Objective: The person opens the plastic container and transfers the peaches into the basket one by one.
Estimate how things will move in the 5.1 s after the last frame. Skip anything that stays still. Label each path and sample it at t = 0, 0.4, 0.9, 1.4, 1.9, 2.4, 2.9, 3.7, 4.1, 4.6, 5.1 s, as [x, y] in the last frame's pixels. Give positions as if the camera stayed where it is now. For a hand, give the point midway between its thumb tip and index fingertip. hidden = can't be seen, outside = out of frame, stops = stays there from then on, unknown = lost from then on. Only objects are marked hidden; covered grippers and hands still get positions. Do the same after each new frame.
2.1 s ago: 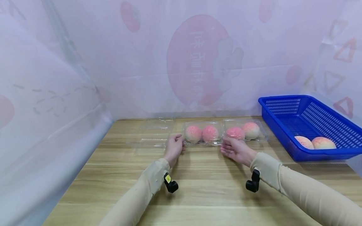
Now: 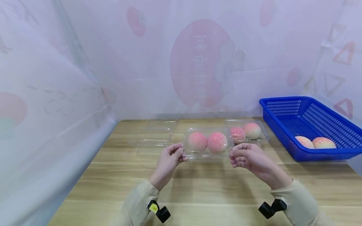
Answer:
clear plastic clamshell container: [207, 143] [206, 150] [204, 158] [203, 161] [201, 160] stops
pink and cream peach: [217, 143] [216, 150] [214, 157] [213, 160] [210, 159] stops
pink and cream peach: [197, 142] [195, 148] [193, 157] [193, 160] [190, 158] stops
left hand: [180, 147] [177, 153] [175, 161] [175, 164] [173, 163] [170, 160] [174, 157] [179, 163] stops
right hand: [226, 154] [226, 162] [223, 169] [222, 170] [219, 171] [222, 163] [212, 150] [199, 162] stops

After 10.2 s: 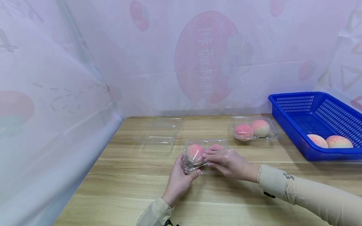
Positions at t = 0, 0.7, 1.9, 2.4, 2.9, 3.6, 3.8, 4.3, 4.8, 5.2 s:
right hand: [201, 161] [202, 159] [202, 156] [202, 158] [202, 158] [202, 158] [202, 159] [201, 152] [200, 141] [199, 133]

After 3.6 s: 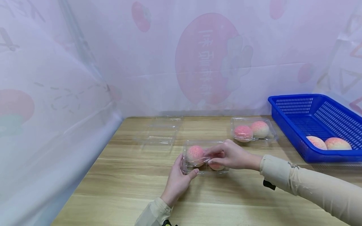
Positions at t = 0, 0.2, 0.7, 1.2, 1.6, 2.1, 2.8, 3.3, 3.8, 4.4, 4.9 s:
clear plastic clamshell container: [206, 157] [206, 157] [207, 157] [206, 156] [207, 154] [207, 152] [207, 150] [206, 149] [207, 149] [207, 150] [208, 152]
right hand: [202, 159] [202, 159] [201, 152] [200, 142] [199, 134] [198, 129] [197, 121] [196, 117] [198, 115] [202, 114] [199, 113]

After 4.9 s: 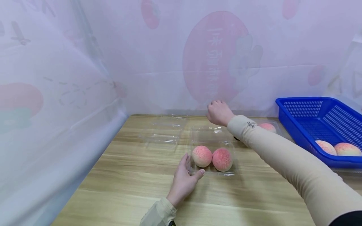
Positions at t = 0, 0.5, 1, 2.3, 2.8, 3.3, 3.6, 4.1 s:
right hand: [204, 112] [204, 113] [207, 120] [214, 151] [210, 159] stops

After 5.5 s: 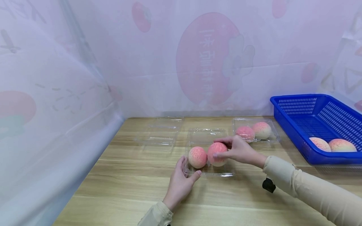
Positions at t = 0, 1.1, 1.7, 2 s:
pink and cream peach: [218, 154] [222, 145] [232, 137] [245, 129]
right hand: [209, 149] [213, 140] [224, 130] [238, 121]

